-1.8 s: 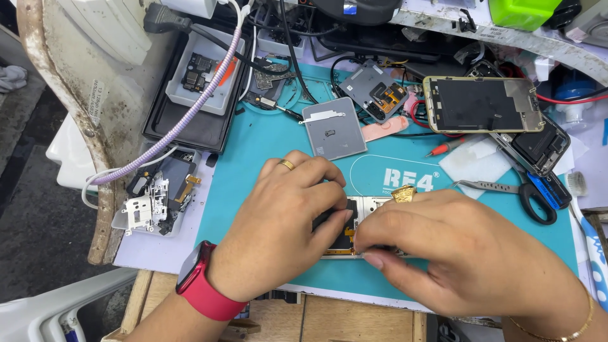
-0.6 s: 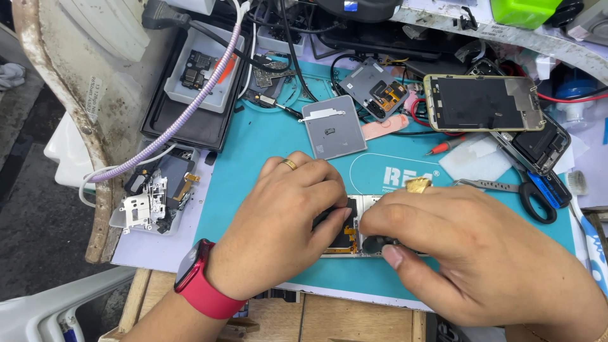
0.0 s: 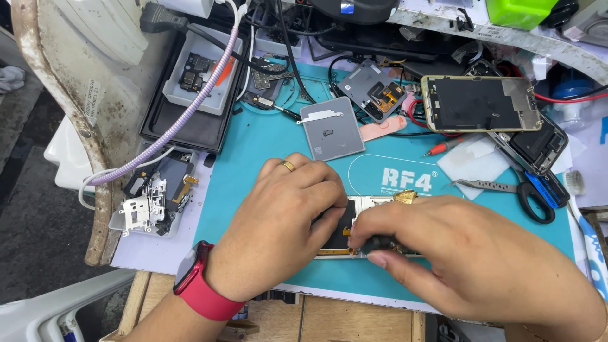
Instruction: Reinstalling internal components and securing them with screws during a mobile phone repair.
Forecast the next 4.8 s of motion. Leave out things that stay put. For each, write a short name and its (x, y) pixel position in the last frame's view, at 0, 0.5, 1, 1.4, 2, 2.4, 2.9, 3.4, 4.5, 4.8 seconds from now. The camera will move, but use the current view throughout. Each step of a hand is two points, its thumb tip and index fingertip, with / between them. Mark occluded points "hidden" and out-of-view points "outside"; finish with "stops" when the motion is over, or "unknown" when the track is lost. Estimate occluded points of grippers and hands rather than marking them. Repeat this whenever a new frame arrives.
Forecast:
dark gray precision screwdriver: (378, 244) (457, 132) (417, 147) (403, 154) (500, 93) (488, 96) (478, 98) (488, 100) (487, 188) (484, 205)
thin silver metal bracket: (321, 116) (321, 116) (321, 116) (321, 116) (321, 116) (320, 106) (314, 103) (313, 81) (409, 193) (407, 194)
left hand: (341, 206)/(335, 215) (325, 176)/(331, 179) (335, 175)/(341, 168) (344, 188)/(350, 177) (306, 123)/(295, 119) (301, 117)/(297, 116) (301, 114)/(293, 120) (296, 100)/(293, 109) (395, 185)/(397, 196) (392, 196)/(395, 184)
right hand: (375, 260)/(357, 243) (440, 140)/(489, 82) (412, 154)/(429, 106) (399, 163)/(410, 115) (499, 83)/(533, 49) (482, 87)/(515, 50) (472, 92)/(503, 54) (486, 89)/(511, 50) (443, 186)/(439, 187) (440, 192)/(438, 195)

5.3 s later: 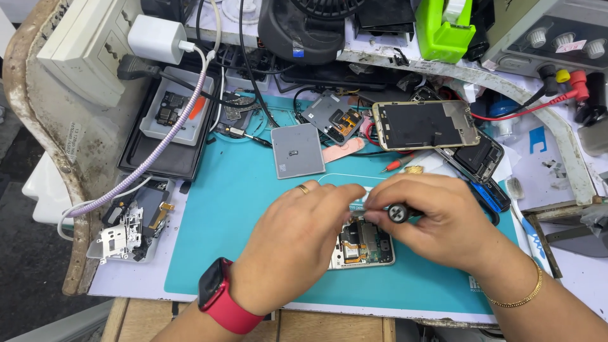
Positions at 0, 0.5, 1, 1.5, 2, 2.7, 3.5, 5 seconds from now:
dark gray precision screwdriver: (401, 213) (395, 216) (389, 225) (384, 224) (378, 224) (397, 200) (406, 164) (419, 190)
thin silver metal bracket: (357, 206) (366, 214) (362, 225) (358, 236) (362, 235) (370, 233) stops
left hand: (342, 215)/(360, 193) (328, 192)/(335, 167) (335, 230)/(339, 230) (341, 276)/(330, 273) (342, 289)/(338, 282) (347, 295)/(349, 276) (321, 198)/(318, 203) (342, 201)/(348, 217)
right hand: (366, 217)/(372, 212) (379, 222)/(355, 209) (370, 237)/(357, 225) (363, 236)/(354, 219) (362, 232)/(354, 217) (384, 203)/(374, 190) (407, 165)/(423, 144) (424, 187)/(446, 177)

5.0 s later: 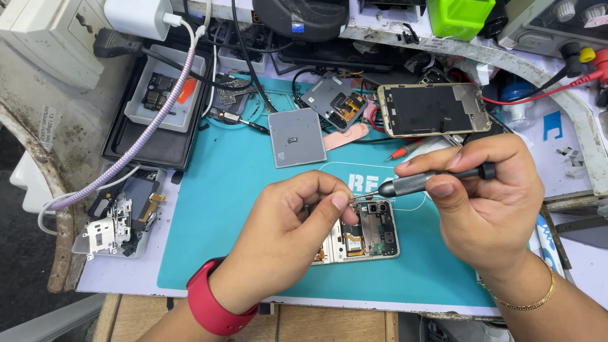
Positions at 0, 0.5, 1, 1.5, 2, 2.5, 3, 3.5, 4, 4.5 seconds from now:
dark gray precision screwdriver: (429, 181) (432, 181) (428, 179) (409, 183) (400, 184) (388, 189) (389, 188) (388, 188) (388, 191) (419, 180)
left hand: (345, 193)/(351, 209) (346, 195)/(354, 210) (346, 193)/(353, 205) (349, 247)/(363, 235) (349, 244)/(358, 236) (348, 243)/(359, 233) (347, 244)/(361, 231) (347, 246)/(359, 234) (346, 245)/(360, 231) (356, 222)/(358, 217)
right hand: (436, 178)/(460, 166) (439, 179)/(464, 166) (434, 178)/(460, 165) (401, 186)/(409, 153) (393, 192)/(394, 159) (382, 208)/(384, 166) (388, 209)/(396, 164) (390, 203)/(391, 161) (380, 207)/(384, 170) (391, 193)/(426, 151)

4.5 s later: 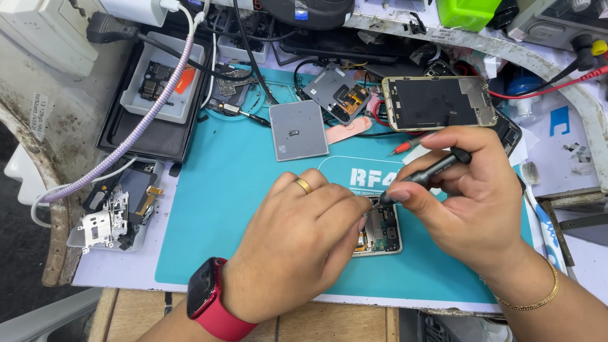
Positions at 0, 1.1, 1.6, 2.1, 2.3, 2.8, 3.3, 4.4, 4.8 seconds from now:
dark gray precision screwdriver: (425, 175) (453, 182) (458, 183) (456, 182) (455, 181) (456, 183) (437, 199) (391, 236) (387, 242)
left hand: (360, 217)/(362, 212) (359, 203)/(365, 223) (360, 203)/(365, 223) (359, 202)/(365, 222) (359, 203)/(365, 223) (360, 203)/(366, 223) (346, 218)/(361, 204) (350, 243)/(371, 232) (348, 243)/(368, 235)
right hand: (396, 188)/(432, 144) (439, 194)/(491, 158) (445, 196)/(497, 160) (441, 197)/(492, 158) (439, 196)/(494, 157) (440, 196)/(494, 160) (412, 219)/(442, 163) (384, 261)/(391, 217) (398, 253)/(384, 232)

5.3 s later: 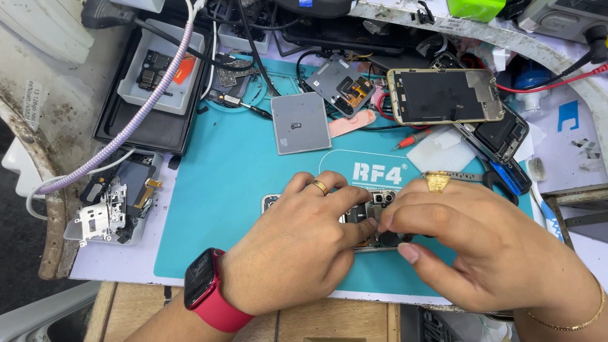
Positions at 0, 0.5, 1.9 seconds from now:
dark gray precision screwdriver: (392, 237) (393, 234) (441, 177)
left hand: (352, 238)/(372, 230) (350, 239)/(374, 228) (345, 226)/(364, 207)
right hand: (408, 249)/(389, 226) (404, 244)/(388, 222) (431, 194)/(437, 137)

